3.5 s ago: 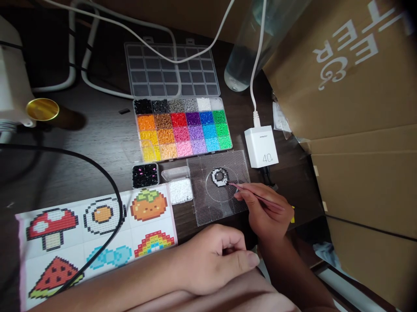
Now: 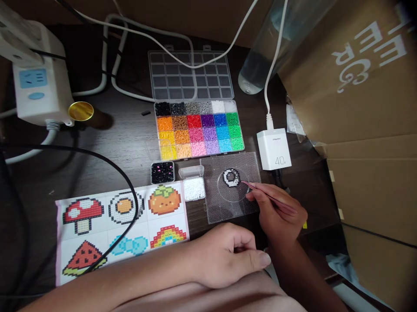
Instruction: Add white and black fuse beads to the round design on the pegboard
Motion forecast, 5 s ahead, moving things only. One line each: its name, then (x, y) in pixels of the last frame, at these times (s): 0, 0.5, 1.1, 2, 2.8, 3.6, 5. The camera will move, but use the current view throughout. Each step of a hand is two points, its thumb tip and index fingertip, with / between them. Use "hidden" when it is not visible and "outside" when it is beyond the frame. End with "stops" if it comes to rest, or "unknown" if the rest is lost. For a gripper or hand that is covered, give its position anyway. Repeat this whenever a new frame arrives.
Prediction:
pink tweezers: (268, 196) (268, 196) (269, 197) hidden (290, 203) (247, 216) (225, 213)
left hand: (274, 258)/(248, 267) (266, 238)/(258, 209) (261, 229)/(246, 192) outside/(223, 280) outside/(227, 270) outside/(224, 303) outside

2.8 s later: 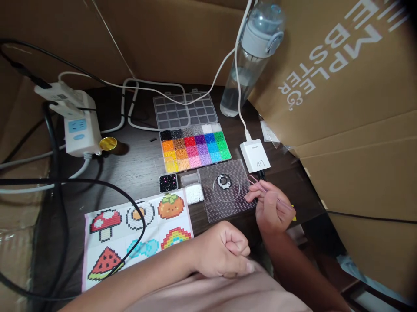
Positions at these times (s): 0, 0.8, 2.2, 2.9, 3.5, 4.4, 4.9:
pink tweezers: (268, 193) (234, 204) (219, 206) stops
left hand: (268, 284)/(224, 250) outside/(224, 275) (268, 305)/(229, 284) (270, 305)/(237, 293) (269, 306)/(241, 298) outside/(237, 293) (267, 304)/(236, 292)
right hand: (267, 193)/(261, 182) (229, 207)/(220, 197) (213, 207)/(206, 199) (215, 207)/(207, 200) (216, 207)/(207, 201) (216, 207)/(206, 201) (220, 206)/(212, 201)

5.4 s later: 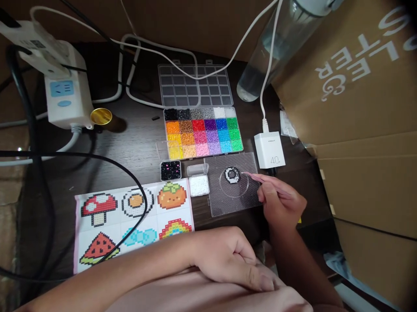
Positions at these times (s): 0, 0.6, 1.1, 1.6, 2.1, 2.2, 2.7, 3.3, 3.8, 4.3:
pink tweezers: (268, 185) (262, 189) (262, 190) (269, 191) (235, 201) (233, 202) (231, 202) (229, 202) (236, 201) (267, 191)
left hand: (277, 306)/(228, 269) (277, 305)/(232, 274) (277, 301)/(232, 277) (279, 305)/(233, 280) outside/(237, 297) outside/(238, 298) outside/(239, 298) outside/(238, 298) outside/(235, 290) (280, 295)/(227, 269)
right hand: (266, 179)/(259, 173) (254, 187)/(250, 180) (253, 187)/(248, 181) (263, 189)/(259, 182) (227, 203)/(220, 197) (226, 203)/(218, 197) (224, 202)/(216, 197) (223, 201)/(214, 197) (233, 202)/(226, 196) (260, 189)/(255, 183)

